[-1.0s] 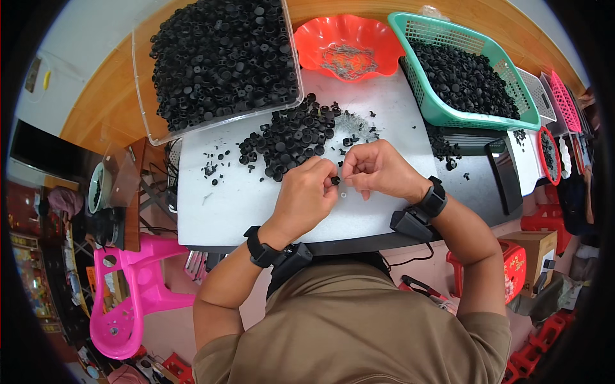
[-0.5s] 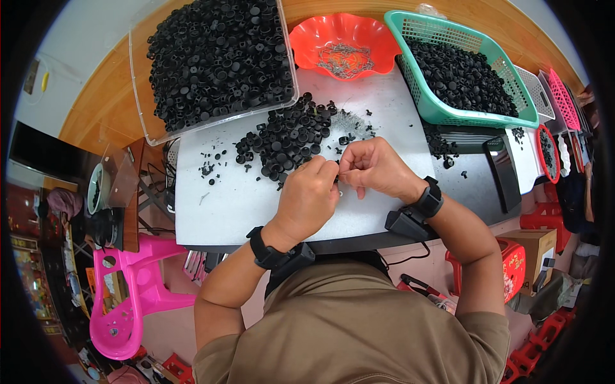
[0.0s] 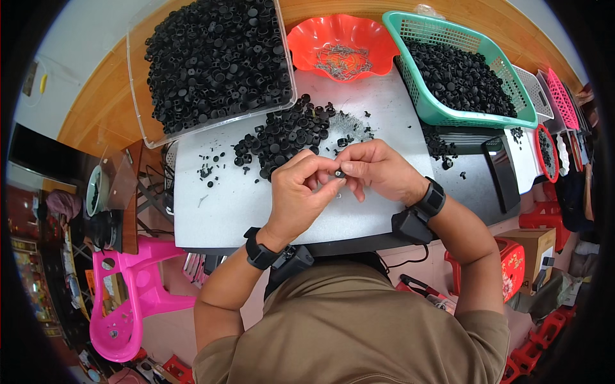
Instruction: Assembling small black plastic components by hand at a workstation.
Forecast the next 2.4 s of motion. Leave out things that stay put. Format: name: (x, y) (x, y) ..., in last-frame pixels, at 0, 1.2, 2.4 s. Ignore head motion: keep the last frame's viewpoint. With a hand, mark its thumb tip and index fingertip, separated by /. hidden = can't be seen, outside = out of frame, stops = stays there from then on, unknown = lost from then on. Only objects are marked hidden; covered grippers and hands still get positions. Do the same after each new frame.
small black plastic part: (339, 174) (353, 150) (354, 151)
small black plastic wheel: hidden (265, 172) (335, 151)
left hand: (336, 183)/(336, 169) (271, 175)/(272, 164) (329, 153)/(336, 140)
right hand: (343, 164)/(340, 173) (358, 151)/(358, 146) (362, 149)/(355, 148)

